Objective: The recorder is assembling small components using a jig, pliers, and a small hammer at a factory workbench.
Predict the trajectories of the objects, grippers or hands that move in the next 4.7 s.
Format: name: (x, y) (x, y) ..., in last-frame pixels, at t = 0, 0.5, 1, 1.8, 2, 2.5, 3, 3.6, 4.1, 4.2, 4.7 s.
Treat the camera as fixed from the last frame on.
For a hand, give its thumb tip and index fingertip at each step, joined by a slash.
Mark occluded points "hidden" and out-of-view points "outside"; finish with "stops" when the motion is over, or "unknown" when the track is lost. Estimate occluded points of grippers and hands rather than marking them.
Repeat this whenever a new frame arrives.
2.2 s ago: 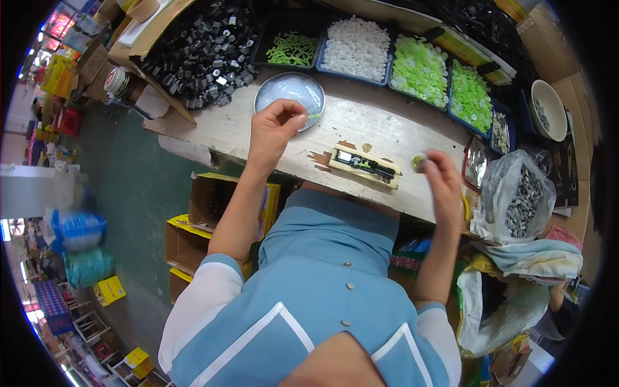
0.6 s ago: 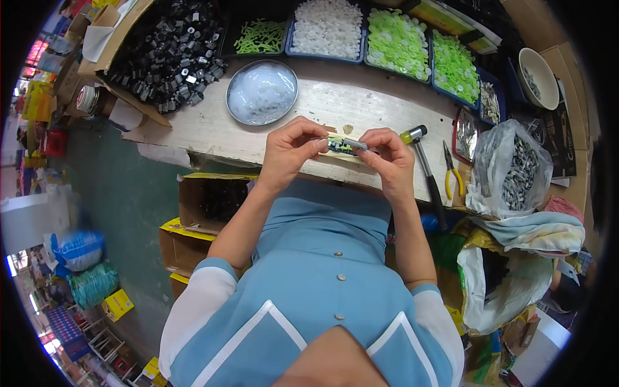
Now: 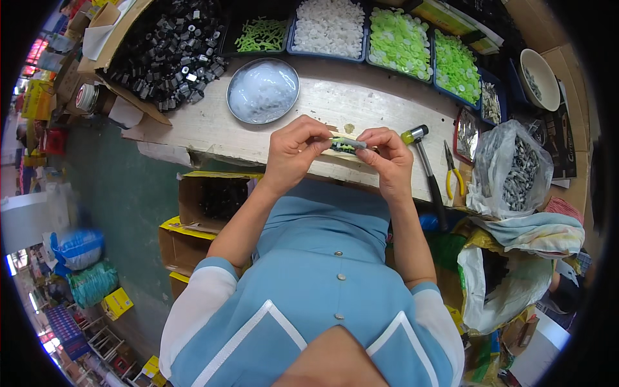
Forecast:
green plastic lever: (340, 144) (347, 147) (354, 149) (352, 146) (354, 149) (356, 143) (359, 153) stops
slim gray plastic insert: (355, 144) (365, 153) (371, 152) (368, 149) (367, 153) (367, 147) (370, 157) stops
left hand: (328, 144)/(329, 138) (341, 158)/(345, 143) (345, 152)/(349, 137) (345, 152)/(349, 136) (345, 154)/(347, 146) (345, 148)/(346, 146) (348, 155)/(348, 152) (351, 158)/(353, 154) (356, 154)/(356, 150) stops
right hand: (360, 153)/(366, 145) (376, 160)/(377, 150) (383, 160)/(384, 151) (378, 156)/(376, 147) (377, 160)/(376, 150) (385, 160)/(376, 155) (404, 105)/(395, 100) outside outside outside outside

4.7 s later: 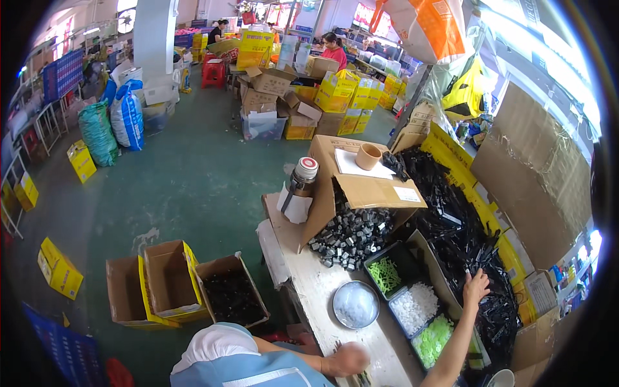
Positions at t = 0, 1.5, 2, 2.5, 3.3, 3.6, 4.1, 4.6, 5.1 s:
black plastic casing cover: hidden hidden hidden hidden (436, 364) (393, 375) (367, 371) (356, 369) (349, 377)
left hand: (357, 374)/(358, 372) (354, 372)/(356, 371) (350, 372)/(354, 371) (348, 374)/(353, 373) (353, 375)/(355, 375) (353, 366)/(357, 366) (347, 361)/(360, 355) (340, 362)/(353, 358) (333, 370)/(343, 372)
right hand: (470, 276)/(482, 270) (486, 322)/(491, 320) (494, 339)/(495, 334) (493, 332)/(495, 325) (432, 365)/(437, 361) (389, 376)/(396, 370) (359, 373)/(369, 368) (349, 368)/(355, 366) (336, 385)/(347, 378)

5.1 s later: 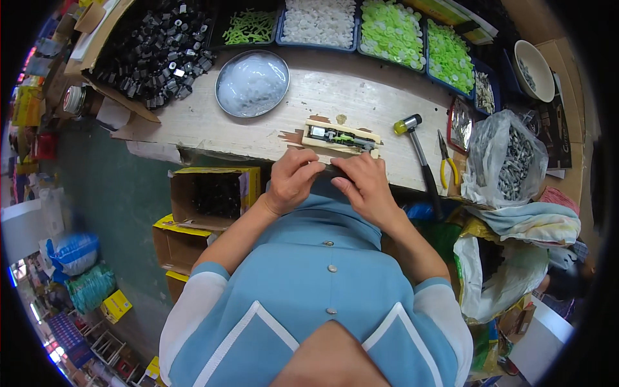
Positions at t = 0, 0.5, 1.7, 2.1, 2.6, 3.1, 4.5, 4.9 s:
small hammer with yellow tip and black handle: (422, 160) (422, 160) (417, 151) (393, 168) (398, 169) (403, 171) (371, 144) (427, 149)
black plastic casing cover: (331, 166) (335, 138) (349, 142) (344, 140) (344, 140) (344, 140) (344, 140) (352, 136)
left hand: (314, 170)/(321, 165) (312, 147)/(313, 123) (312, 140)/(341, 136) (315, 139)/(342, 136) (322, 144)/(343, 135) (322, 147)/(344, 133) (342, 168)/(350, 153) (330, 135)/(346, 128)
right hand: (336, 183)/(338, 163) (344, 146)/(344, 129) (415, 146)/(419, 136) (383, 159)/(385, 150) (379, 157)/(384, 153) (377, 158)/(382, 151) (348, 123)/(348, 114) (421, 140)/(424, 130)

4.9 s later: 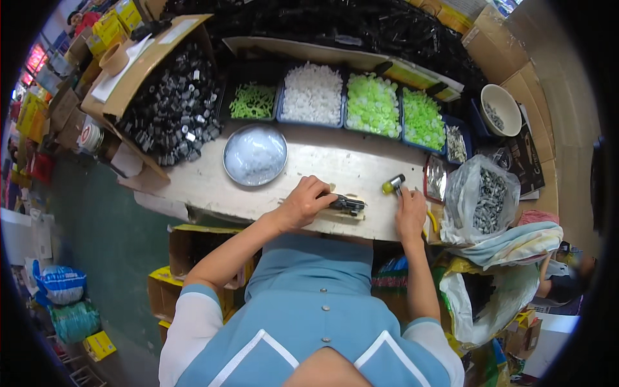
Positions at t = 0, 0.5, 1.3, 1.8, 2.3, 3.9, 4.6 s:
black casing with fitted mechanism: (340, 204) (347, 140) stops
black plastic casing cover: (340, 202) (347, 138) stops
black plastic casing half: hidden hidden (320, 191) (331, 203) (328, 208) (339, 211) (339, 211)
small dark gray block: hidden hidden hidden (190, 172) hidden (316, 198) (314, 201)
left hand: (321, 201)/(335, 194) (335, 157)/(337, 152) (207, 158)/(197, 154) (193, 176)/(189, 167) (201, 175)/(199, 171) (318, 191)/(315, 187) (299, 94)/(301, 93)
right hand: (400, 197)/(403, 188) (376, 63)/(377, 56) (350, 192)/(342, 181) (318, 212)/(313, 192) (319, 213)/(313, 195) (362, 187)/(360, 182) (435, 183)/(434, 180)

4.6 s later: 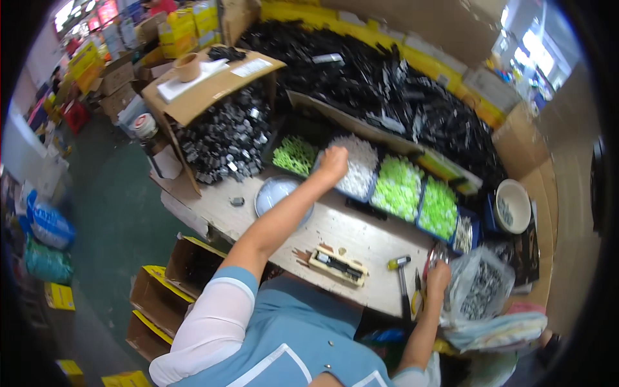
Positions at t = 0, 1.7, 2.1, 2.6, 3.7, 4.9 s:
small white plastic gear: hidden (341, 270) (340, 268) (340, 268) (337, 260) (328, 255)
left hand: (339, 161)/(340, 160) (340, 272)/(347, 266) (340, 272)/(345, 262) (337, 270)/(341, 258) (334, 263)/(340, 256) (324, 259)/(328, 250)
right hand: (436, 268)/(436, 266) (350, 263)/(349, 263) (346, 263)/(345, 264) (348, 262)/(349, 264) (340, 264)/(342, 261) (335, 260)/(334, 257)

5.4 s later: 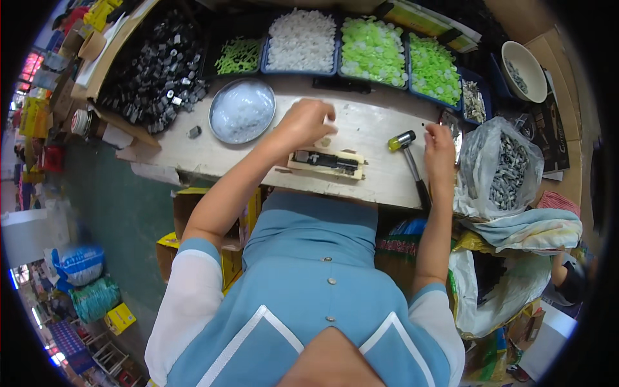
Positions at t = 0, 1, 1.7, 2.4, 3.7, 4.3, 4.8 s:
small green plastic gear: hidden (361, 57) (338, 165) (336, 175) (323, 159) hidden hidden
left hand: (332, 131)/(329, 122) (364, 58)/(365, 55) (333, 163)/(335, 160) (330, 173)/(330, 173) (317, 168)/(322, 152) (349, 146)/(354, 135) (378, 59)/(381, 59)
right hand: (428, 135)/(429, 130) (449, 139)/(447, 131) (357, 165)/(351, 158) (359, 173)/(345, 168) (331, 169)/(327, 161) (437, 150)/(437, 145) (447, 154)/(447, 150)

